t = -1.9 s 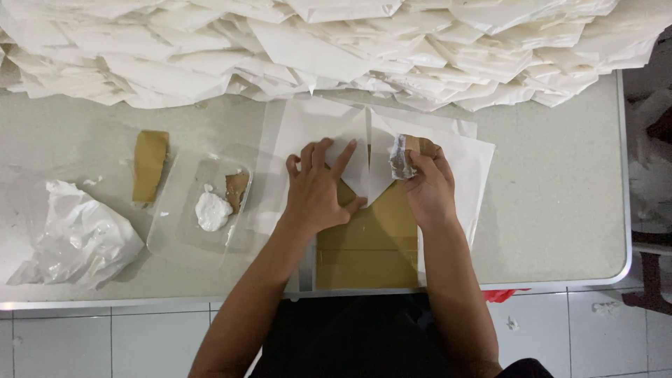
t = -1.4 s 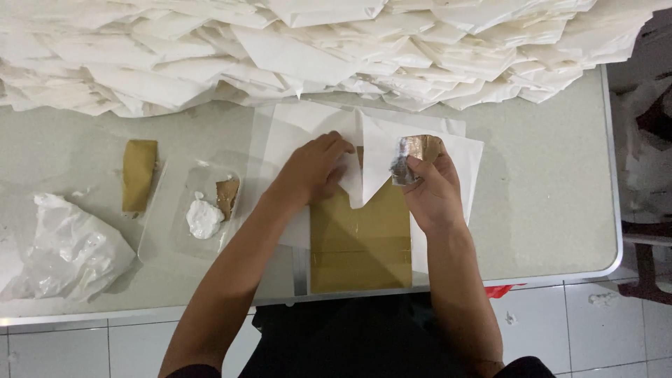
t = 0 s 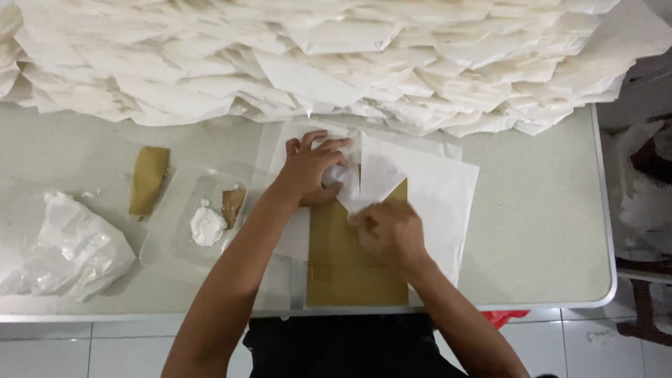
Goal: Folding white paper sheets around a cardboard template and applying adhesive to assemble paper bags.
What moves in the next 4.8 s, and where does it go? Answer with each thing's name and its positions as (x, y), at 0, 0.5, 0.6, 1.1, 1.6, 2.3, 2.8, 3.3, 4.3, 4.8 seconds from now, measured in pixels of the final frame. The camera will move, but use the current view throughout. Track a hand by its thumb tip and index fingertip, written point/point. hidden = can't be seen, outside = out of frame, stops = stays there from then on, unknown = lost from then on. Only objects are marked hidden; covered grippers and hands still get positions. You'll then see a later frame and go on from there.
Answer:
small cardboard glue spreader: hidden hidden (360, 185) (360, 183) (347, 209) (220, 233) stops
left hand: (339, 186)/(340, 171) (333, 177)/(343, 166) (332, 171)/(344, 163) (330, 170)/(344, 164) (333, 171)/(346, 162) (337, 178)/(344, 161) (344, 182)/(346, 161) (342, 183)/(338, 169) (340, 187)/(343, 152) (340, 185)/(345, 148)
right hand: (363, 218)/(361, 218) (362, 211)/(361, 208) (360, 189)/(352, 185) (357, 191)/(350, 188) (348, 219)/(338, 215) (223, 295)/(221, 247) (386, 134)/(379, 123) (369, 140)/(365, 126) (356, 139)/(352, 136) (357, 130)/(354, 124)

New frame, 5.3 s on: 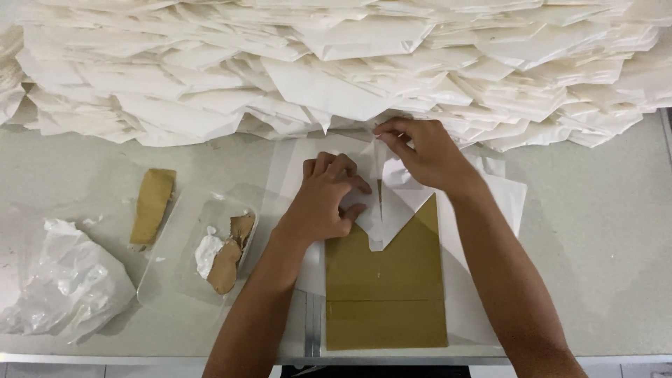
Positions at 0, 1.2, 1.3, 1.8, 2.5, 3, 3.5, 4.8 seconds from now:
left hand: (364, 208)/(363, 199) (377, 196)/(360, 204) (369, 189)/(359, 201) (361, 184)/(362, 183) (360, 186)/(357, 178) (353, 182)/(361, 166) (347, 186)/(356, 180) (355, 184)/(356, 188)
right hand: (383, 134)/(375, 131) (390, 163)/(385, 155) (391, 166)/(385, 160) (391, 191)/(379, 184) (407, 172)/(409, 163) (412, 170)/(399, 165) (404, 178)/(416, 161) (410, 172)/(412, 163)

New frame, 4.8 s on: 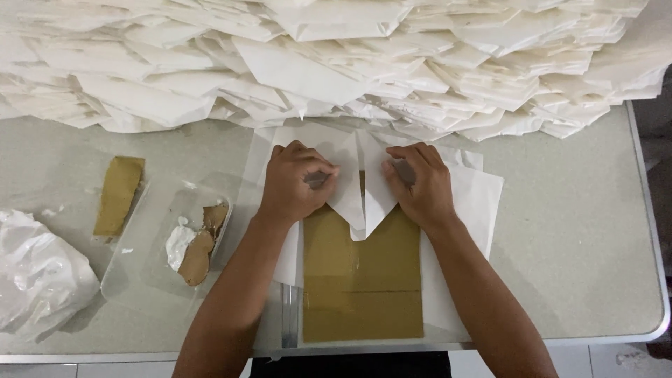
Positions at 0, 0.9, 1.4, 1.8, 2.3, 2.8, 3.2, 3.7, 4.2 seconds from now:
left hand: (333, 173)/(333, 177) (350, 145)/(348, 123) (351, 134)/(359, 127) (352, 137)/(361, 129) (356, 145)/(368, 135) (336, 158)/(337, 150) (332, 210)/(336, 199) (331, 208)/(345, 178) (331, 200)/(341, 173)
right hand: (387, 161)/(389, 151) (376, 173)/(391, 173) (369, 194)/(367, 178) (364, 232)/(363, 188) (351, 233)/(358, 201) (354, 234)/(354, 192) (373, 189)/(376, 163) (361, 137)/(355, 129) (359, 160)/(357, 155)

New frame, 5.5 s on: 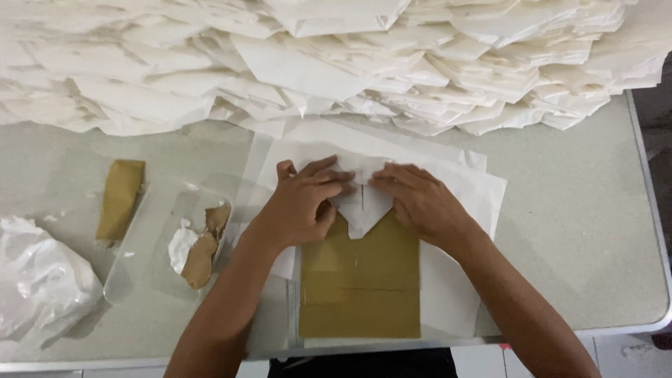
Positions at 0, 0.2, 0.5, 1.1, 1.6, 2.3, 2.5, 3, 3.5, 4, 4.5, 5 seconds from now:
white paper bag: (361, 195) (360, 193) (360, 182) (361, 186) (362, 185) (359, 178) (356, 179) (352, 180) (354, 179) (349, 172) (348, 172) (370, 172)
large brown cardboard template: (360, 273) (360, 273) (360, 273) (360, 273) (360, 273) (360, 273) (360, 273) (360, 273) (360, 273) (360, 273) (360, 273) (382, 264)
left hand: (334, 212)/(339, 207) (330, 216)/(338, 206) (343, 206)/(340, 207) (348, 193)/(342, 195) (348, 186)/(342, 186) (344, 191)/(348, 180) (345, 201)/(341, 189) (337, 207)/(343, 198) (327, 180)/(342, 174) (323, 182)/(335, 173) (315, 175)/(326, 157) (338, 164)/(355, 175)
right hand: (392, 196)/(373, 186) (391, 216)/(387, 204) (382, 204)/(390, 207) (382, 198)/(394, 207) (381, 193)/(399, 205) (355, 206)/(356, 188) (357, 207)/(353, 185) (359, 205)/(358, 184) (378, 181)/(368, 173) (372, 172)/(368, 163) (373, 154)/(381, 175) (395, 143)/(400, 165)

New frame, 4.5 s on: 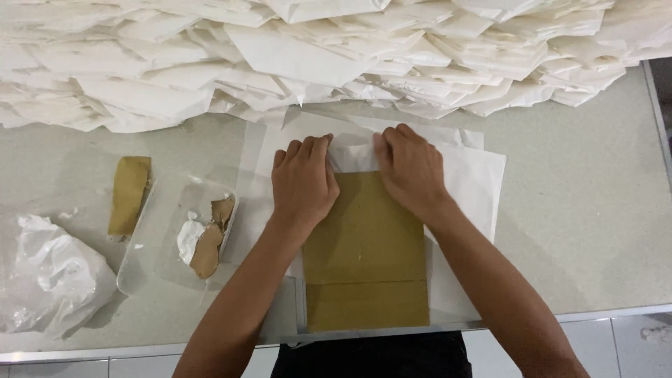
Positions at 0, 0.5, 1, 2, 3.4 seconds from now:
white paper bag: (354, 156) (375, 155) (366, 142) (338, 172) (352, 152)
large brown cardboard template: (364, 252) (391, 249) (384, 230) (415, 268) (447, 224)
left hand: (320, 161)/(331, 142) (342, 148)/(359, 159) (355, 129)/(356, 152) (298, 102)/(293, 131) (317, 127)/(308, 115)
right hand: (379, 137)/(388, 158) (400, 124)/(406, 146) (370, 105)/(374, 128) (466, 218)/(489, 237) (434, 162)/(443, 144)

